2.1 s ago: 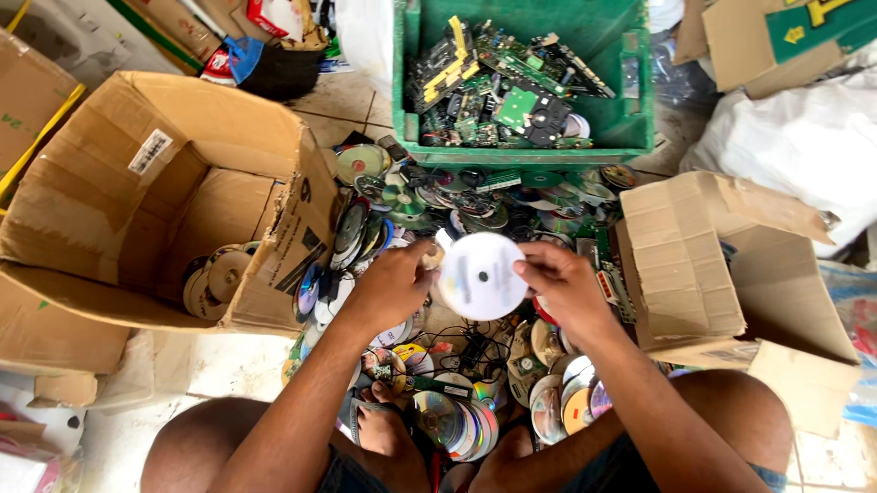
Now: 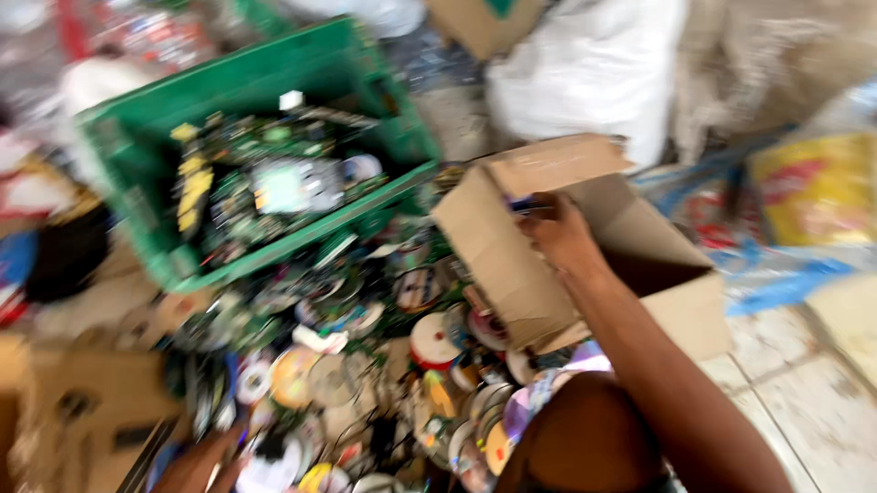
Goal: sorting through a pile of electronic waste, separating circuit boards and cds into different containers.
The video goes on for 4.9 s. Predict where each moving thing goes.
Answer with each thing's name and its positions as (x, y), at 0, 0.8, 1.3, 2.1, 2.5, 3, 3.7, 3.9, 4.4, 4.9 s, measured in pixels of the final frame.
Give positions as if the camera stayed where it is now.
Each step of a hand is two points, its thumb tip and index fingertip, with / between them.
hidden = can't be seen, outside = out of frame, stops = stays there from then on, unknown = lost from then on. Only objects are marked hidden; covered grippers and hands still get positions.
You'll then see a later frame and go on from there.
long narrow green circuit board: hidden hidden hidden (243, 424) (236, 449) (245, 461) (226, 470) (249, 443) (262, 436) (268, 347)
left hand: (242, 457)/(248, 416) outside outside outside/(62, 477) (184, 477)/(166, 434) outside (139, 487)/(127, 478) (173, 482)/(171, 477) (191, 488)/(195, 482) (179, 465)/(172, 443)
right hand: (524, 223)/(531, 199) (266, 458)/(270, 427) (269, 432)/(264, 417) (262, 414)/(256, 402) (290, 442)/(269, 417) (308, 426)/(291, 402) (298, 437)/(271, 431) (311, 424)/(294, 401) (326, 403)/(309, 387) (321, 325)/(321, 311)

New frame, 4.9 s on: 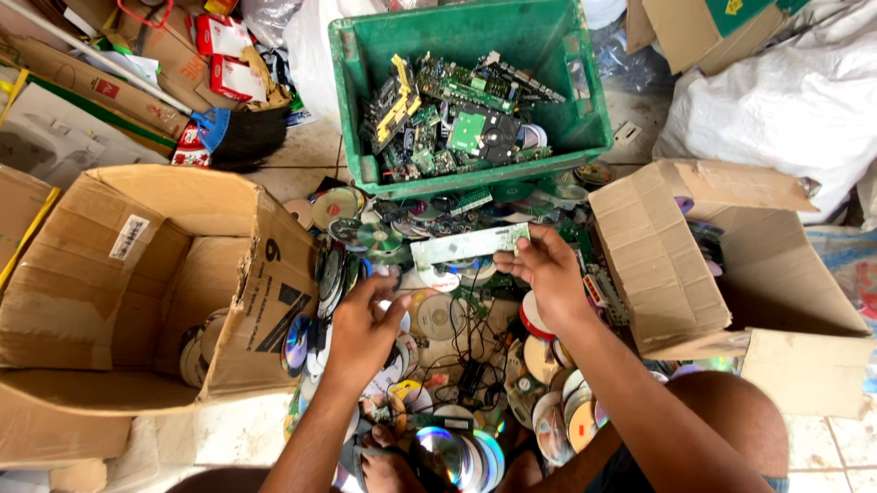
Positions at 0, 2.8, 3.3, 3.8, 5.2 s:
long narrow green circuit board: (470, 245) (457, 73) stops
right hand: (526, 241)/(519, 232) (484, 74)/(496, 63) (546, 91)/(558, 81) (544, 216)/(541, 213) (430, 336)/(437, 306)

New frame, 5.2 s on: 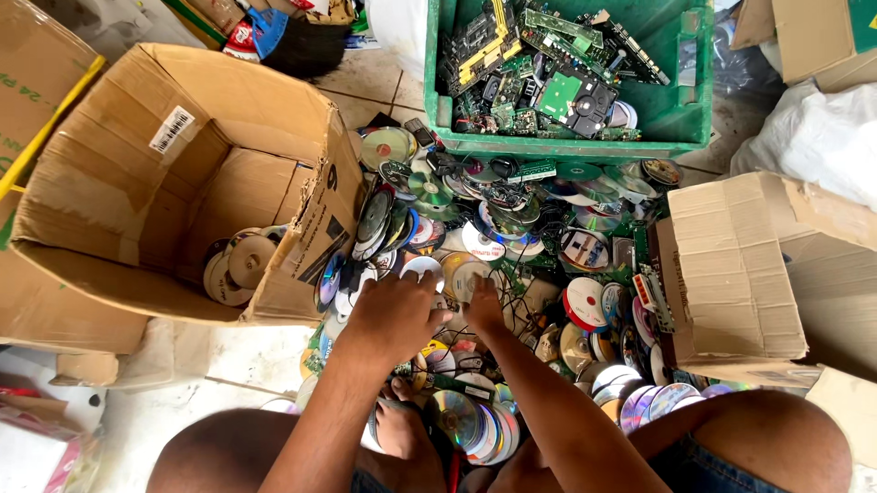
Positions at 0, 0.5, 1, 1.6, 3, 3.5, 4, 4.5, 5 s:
white CD with pale blue print: (470, 281) (469, 286) (491, 276) (486, 293) (791, 248) (784, 250) stops
left hand: (443, 312)/(430, 282) (442, 298)/(425, 263) (458, 275)/(451, 246) (452, 286)/(458, 274) unknown
right hand: (463, 304)/(476, 275) (467, 298)/(487, 266) (508, 272)/(511, 254) (521, 293)/(514, 273) (769, 262)/(772, 268) (780, 276)/(788, 275) (611, 255)/(607, 246) (415, 330)/(406, 292) (420, 304)/(417, 279)

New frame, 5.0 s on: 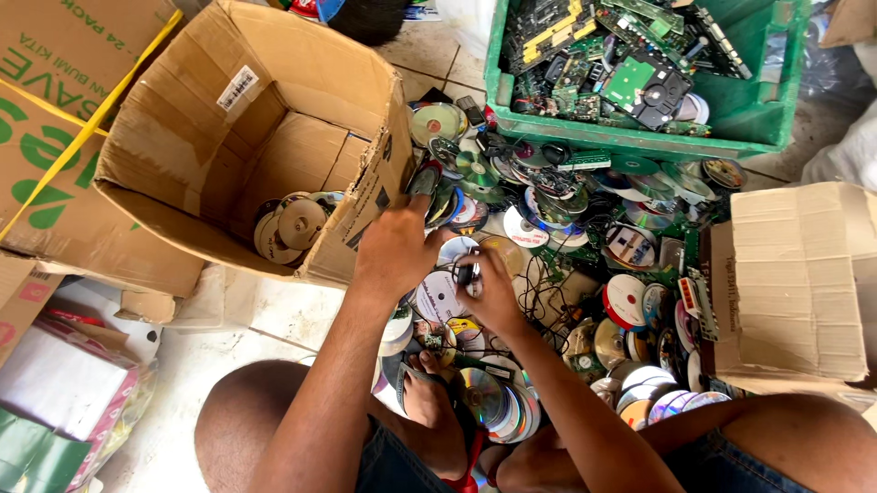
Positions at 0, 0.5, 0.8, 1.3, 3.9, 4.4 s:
black power adapter: (466, 274) (524, 240) (527, 259) (575, 314) hidden hidden
left hand: (442, 230)/(428, 203) (524, 263)/(530, 213) (548, 283)/(547, 239) (589, 316)/(595, 320) (531, 237)/(528, 231) (480, 226)/(475, 209)
right hand: (460, 284)/(460, 259) (528, 282)/(549, 199) (533, 305)/(555, 221) (668, 348)/(647, 293) outside (582, 301)/(578, 281)

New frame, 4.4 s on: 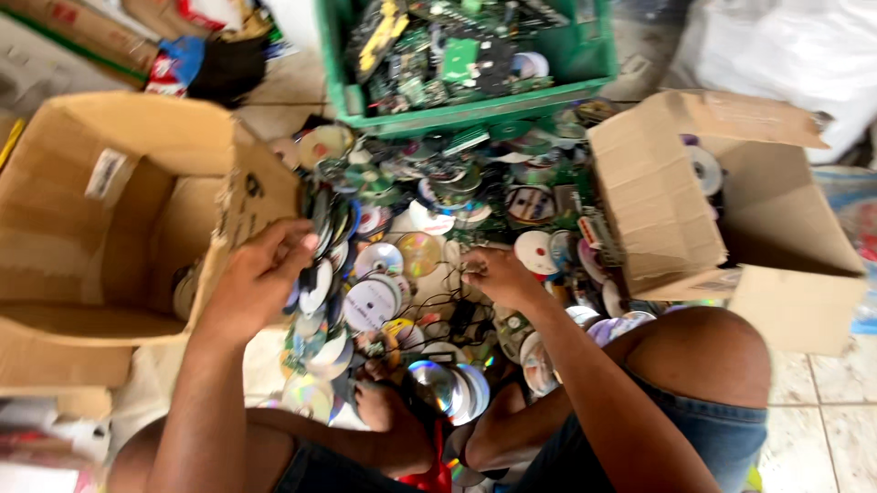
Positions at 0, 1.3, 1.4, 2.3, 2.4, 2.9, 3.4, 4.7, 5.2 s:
white DVD with a purple stripe: (369, 305) (369, 305) (369, 305) (369, 305) (377, 315) (382, 278) (181, 281) (202, 295) (202, 295)
left hand: (311, 241)/(312, 226) (256, 245)/(253, 233) (248, 244)/(248, 232) (238, 235)/(238, 222) (237, 233)/(237, 220) (173, 240)/(182, 226) (84, 308)/(81, 289) (103, 294)/(87, 237) (182, 306)/(208, 232)
right hand: (466, 273)/(461, 255) (461, 326)/(457, 308) (461, 325)/(457, 309) (370, 316)/(347, 293) (375, 319)/(354, 299) (372, 274)/(371, 257) (128, 276)/(125, 242) (151, 259)/(129, 256) (394, 290)/(387, 292)

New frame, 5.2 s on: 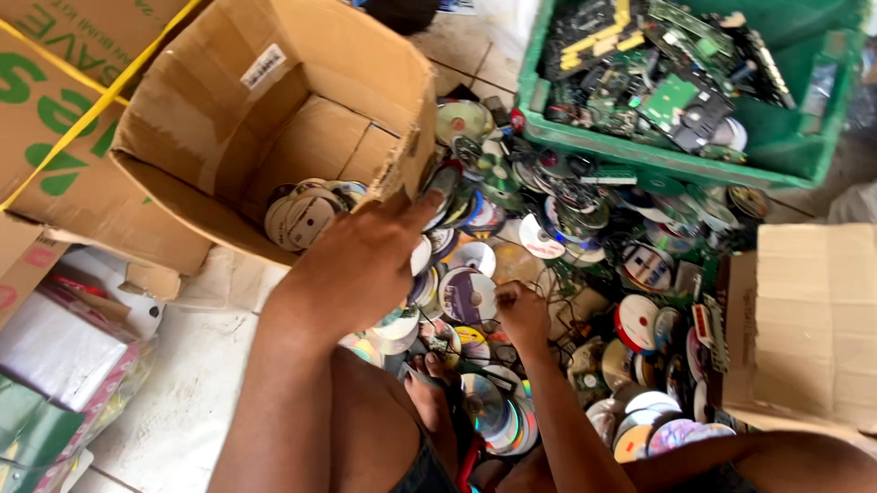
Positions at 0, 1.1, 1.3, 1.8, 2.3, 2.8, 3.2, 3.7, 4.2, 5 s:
purple and light blue CD: (466, 294) (471, 295) (470, 296) (470, 296) (542, 242) (562, 255) (551, 252) (430, 260) (255, 189) (248, 204)
left hand: (390, 261)/(439, 195) (450, 252)/(464, 225) (450, 246)/(465, 221) (458, 251)/(473, 222) (495, 237)/(498, 182) (507, 245)/(525, 196) (500, 233)/(533, 182) (430, 244)/(440, 190) (135, 133)/(149, 126) (152, 117)/(139, 91)
right hand: (501, 298)/(494, 298) (464, 312)/(496, 277) (467, 312)/(493, 285) (480, 298)/(486, 292) (557, 248)/(578, 206) (566, 256)/(588, 209) (554, 252)/(578, 218) (436, 254)/(445, 223) (289, 170)/(280, 163) (252, 151)/(256, 165)

